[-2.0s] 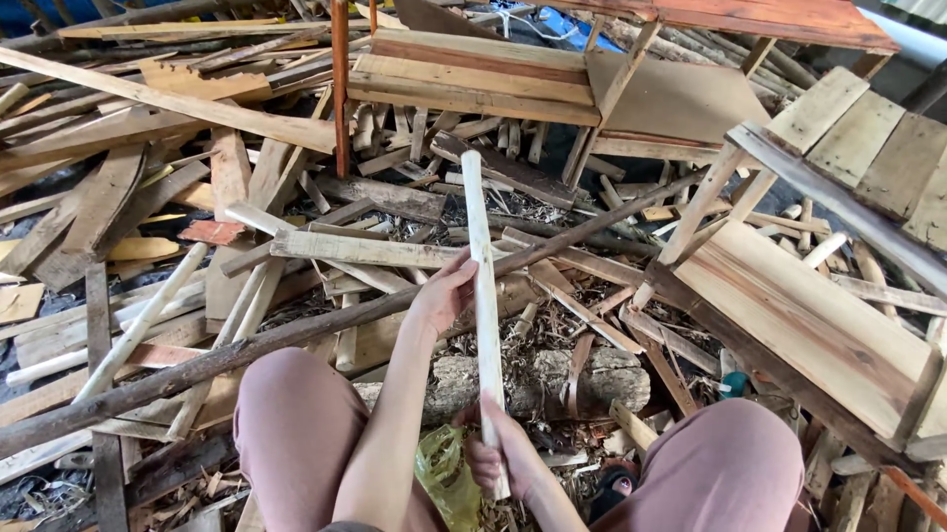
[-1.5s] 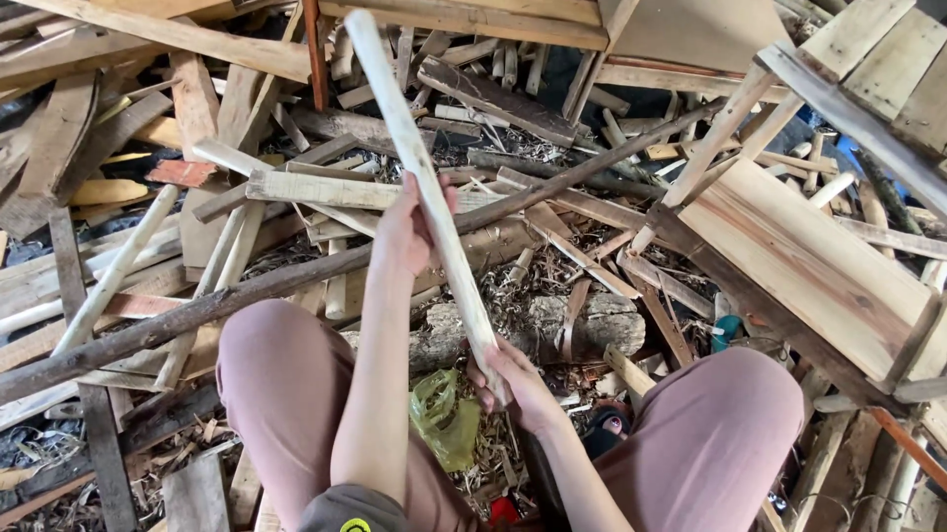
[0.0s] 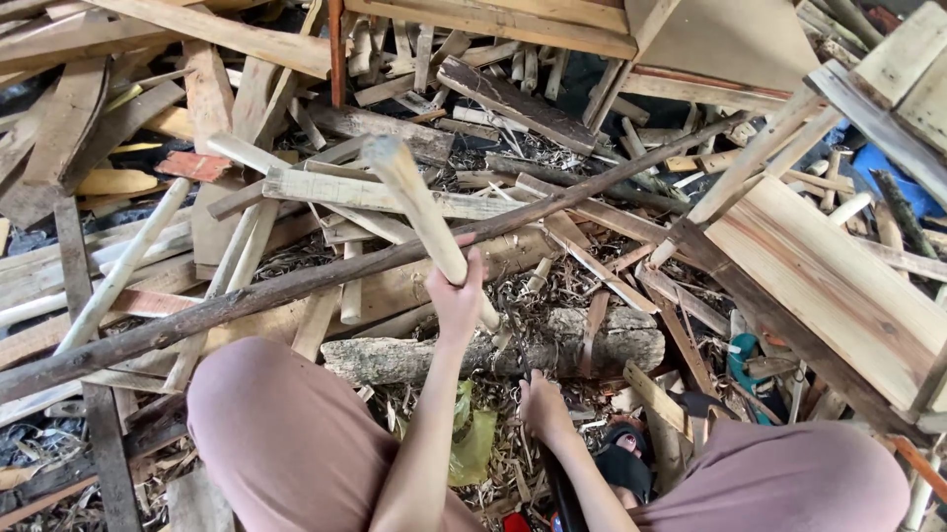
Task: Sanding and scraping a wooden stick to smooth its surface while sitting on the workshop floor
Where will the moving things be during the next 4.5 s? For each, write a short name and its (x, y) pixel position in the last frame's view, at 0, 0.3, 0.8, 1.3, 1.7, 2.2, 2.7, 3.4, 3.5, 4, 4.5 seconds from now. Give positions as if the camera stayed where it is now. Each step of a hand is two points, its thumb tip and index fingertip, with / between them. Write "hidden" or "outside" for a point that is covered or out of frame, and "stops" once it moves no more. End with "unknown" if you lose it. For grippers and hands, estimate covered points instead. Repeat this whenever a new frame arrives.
pale peeled wooden stick: (441, 248) (422, 270) (425, 256) (410, 244) (372, 239) (359, 240) (393, 246) (473, 312) (476, 317) (466, 304) (519, 306)
hooked machete: (539, 406) (531, 368) (495, 389) (480, 384) (477, 396) (482, 403) (500, 388) (544, 419) (543, 425) (527, 401) hidden
left hand: (481, 255)/(474, 237) (464, 261)/(461, 250) (458, 262)/(463, 256) (442, 252)/(449, 244) (411, 243)/(414, 233) (396, 242)/(399, 232) (430, 250)/(437, 245) (415, 247)/(408, 232) (419, 250)/(412, 235) (454, 229)/(490, 205) (498, 236)/(527, 245)
right hand: (522, 382)/(531, 390) (523, 354)/(512, 358) (485, 384)/(481, 395) (476, 384)/(470, 393) (476, 391)/(476, 394) (484, 407)/(495, 404) (493, 382)/(486, 389) (556, 406)/(562, 406) (547, 409)/(554, 406) (524, 411)/(538, 388) (531, 438)/(503, 431)

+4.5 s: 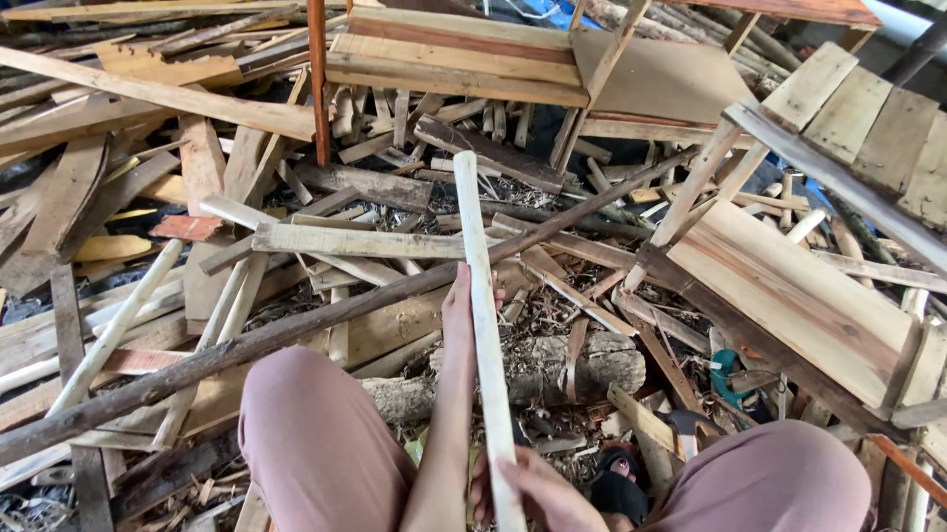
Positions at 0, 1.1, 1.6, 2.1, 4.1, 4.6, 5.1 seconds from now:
pale peeled wooden stick: (487, 332) (443, 281) (398, 302) (421, 305) (428, 343) (417, 347) (376, 293)
hooked machete: hidden (500, 443) (842, 530) outside (708, 477) (708, 477) hidden
small dark piece of sandpaper: (520, 416) (520, 416) (520, 416) (520, 416) (520, 416) (538, 390) (551, 363)
left hand: (462, 269)/(491, 275) (424, 277)/(479, 266) (369, 292)/(411, 285) (400, 288)/(427, 286) (410, 283)/(433, 275) (381, 292)/(400, 287) (420, 281)/(412, 286)
right hand: (508, 458)/(483, 455) (491, 448)/(496, 428) outside outside (537, 438)/(541, 422) (541, 417)/(547, 423) (543, 371)/(549, 378)

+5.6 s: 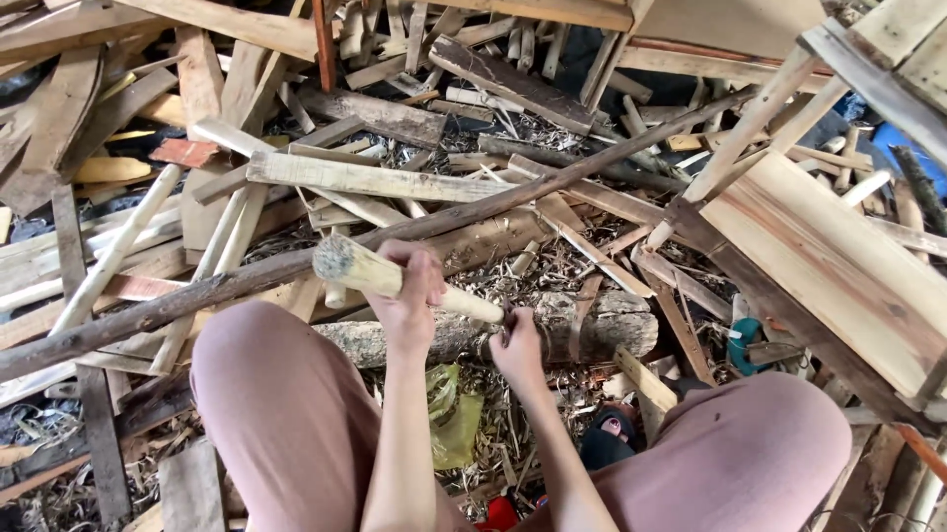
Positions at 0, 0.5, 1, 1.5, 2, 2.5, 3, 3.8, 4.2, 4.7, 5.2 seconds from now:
pale peeled wooden stick: (411, 285) (377, 275) (376, 285) (386, 280) (371, 278) (375, 278) (370, 268) (382, 274) (393, 287) (397, 280) (395, 256)
small dark piece of sandpaper: (505, 325) (475, 313) (494, 330) (507, 326) (494, 322) (487, 314) (467, 302) (485, 305) (511, 324) (488, 311) (501, 314)
left hand: (422, 250)/(428, 254) (384, 247)/(391, 265) (374, 253)/(383, 271) (369, 243)/(382, 261) (345, 237)/(366, 260) (359, 236)/(379, 259) (382, 241)/(392, 262) (394, 246)/(402, 266) (389, 253)/(392, 262) (413, 261)/(416, 275) (396, 233)/(404, 251)
right hand: (499, 332)/(505, 321) (477, 332)/(477, 280) (482, 340)/(491, 297) (493, 341)/(499, 299) (483, 335)/(490, 293) (479, 330)/(489, 284) (470, 320)/(473, 275) (478, 330)/(484, 281) (500, 345)/(511, 307) (482, 321)/(479, 282) (491, 326)/(494, 286)

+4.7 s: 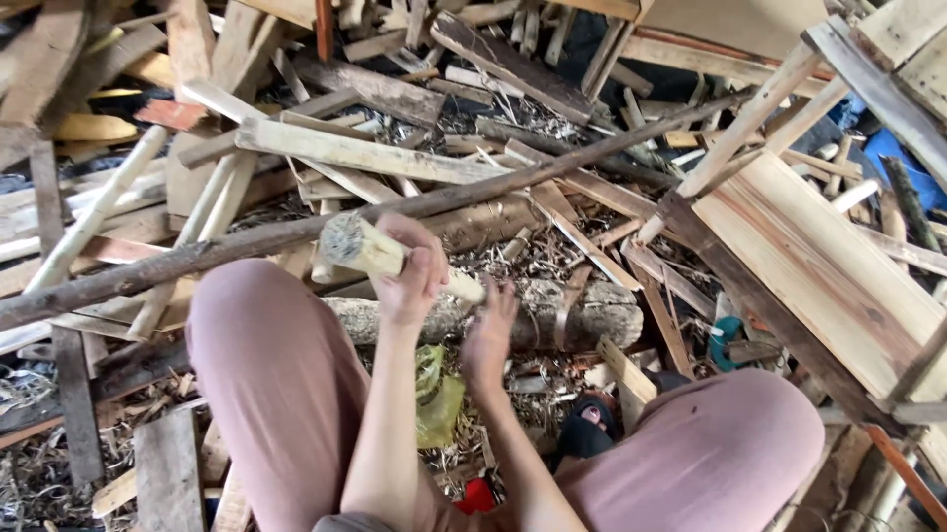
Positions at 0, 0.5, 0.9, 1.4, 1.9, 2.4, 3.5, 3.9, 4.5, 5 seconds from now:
pale peeled wooden stick: (405, 263) (404, 238) (399, 247) (400, 251) (420, 260) (404, 258) (389, 242) (398, 246) (383, 241) (386, 245)
small dark piece of sandpaper: (491, 301) (503, 305) (502, 306) (517, 315) (516, 310) (507, 308) (500, 308) (503, 306) (489, 299) (481, 296)
left hand: (423, 244)/(424, 259) (407, 214)/(414, 234) (412, 227)/(416, 252) (399, 228)/(406, 234) (429, 243)/(447, 274) (431, 234)/(425, 264) (400, 214)/(407, 239) (409, 213)/(416, 244) (394, 211)/(404, 241) (406, 231)/(418, 252)
right hand: (485, 311)/(484, 272) (493, 317)/(499, 276) (496, 320)/(497, 275) (507, 337)/(506, 292) (501, 319)/(505, 281) (495, 338)/(504, 281) (496, 340)/(500, 282) (492, 326)/(501, 294) (482, 311)/(487, 273) (480, 305)/(477, 266)

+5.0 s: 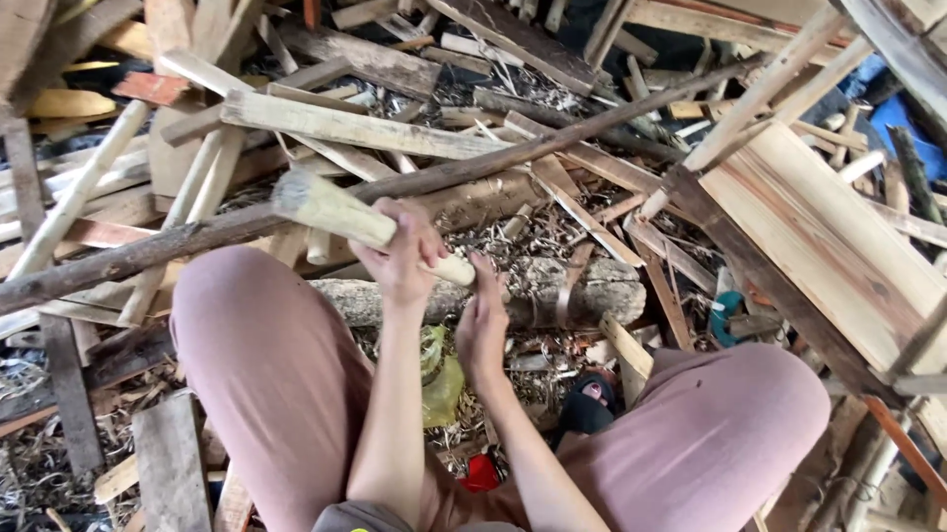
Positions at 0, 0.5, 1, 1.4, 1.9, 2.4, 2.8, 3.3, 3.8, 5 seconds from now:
pale peeled wooden stick: (382, 232) (404, 244) (388, 236) (380, 226) (391, 235) (385, 229) (390, 229) (403, 229) (395, 235) (379, 217)
small dark piece of sandpaper: (479, 284) (508, 300) (485, 288) (478, 279) (498, 298) (487, 294) (498, 299) (501, 300) (480, 277) (458, 265)
left hand: (403, 217)/(416, 240) (408, 215)/(420, 237) (409, 210)/(412, 238) (404, 205)/(407, 237) (399, 207)/(411, 235) (398, 207)/(412, 235) (397, 203)/(412, 229) (430, 212)/(431, 238) (444, 229)/(430, 254) (386, 192)/(404, 216)
right hand: (478, 293)/(475, 252) (497, 316)/(505, 282) (484, 295)/(478, 254) (483, 293)/(474, 257) (486, 309)/(484, 273) (481, 316)/(490, 270) (488, 304)/(501, 277) (492, 318)/(507, 286) (477, 298)/(487, 243) (462, 297)/(458, 240)

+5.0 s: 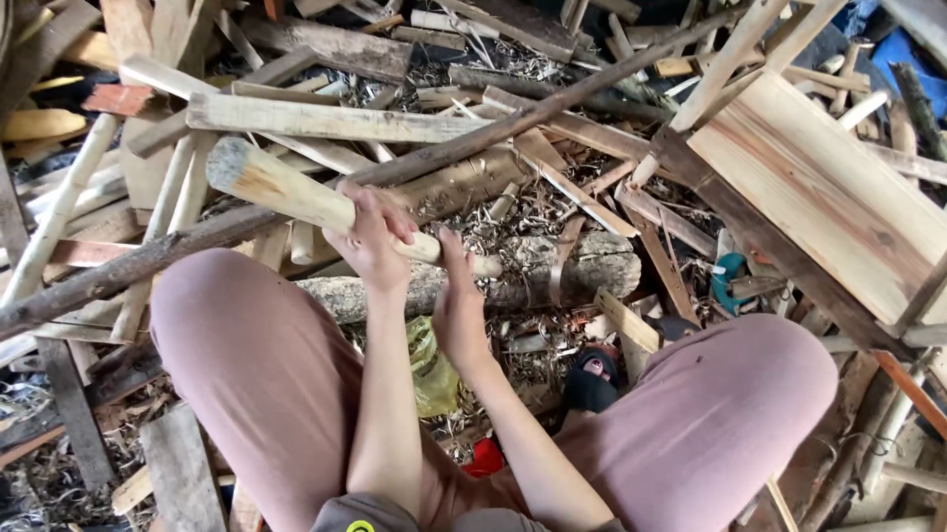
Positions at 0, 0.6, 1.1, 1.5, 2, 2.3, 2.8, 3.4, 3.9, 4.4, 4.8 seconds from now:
pale peeled wooden stick: (358, 219) (336, 218) (344, 221) (362, 217) (351, 218) (356, 218) (359, 219) (368, 222) (350, 225) (325, 233) (343, 223)
small dark piece of sandpaper: (450, 259) (483, 272) (502, 273) (464, 269) (468, 268) (506, 277) (509, 281) (508, 285) (499, 282) (494, 280) (489, 275)
left hand: (361, 194)/(384, 216) (327, 189)/(365, 217) (333, 192)/(367, 218) (373, 185)/(388, 212) (348, 185)/(367, 209) (368, 193)/(380, 217) (366, 193)/(377, 205) (375, 196)/(390, 211) (351, 200)/(369, 215) (310, 191)/(324, 208) (355, 193)/(374, 220)
right hand: (458, 290)/(448, 233) (474, 263)/(484, 238) (486, 300)/(492, 247) (460, 286)/(450, 249) (466, 291)/(462, 238) (491, 315)/(494, 257) (498, 312)/(505, 265) (492, 323)/(501, 266) (486, 313)/(492, 262) (490, 317)/(493, 257) (480, 299)/(482, 258)

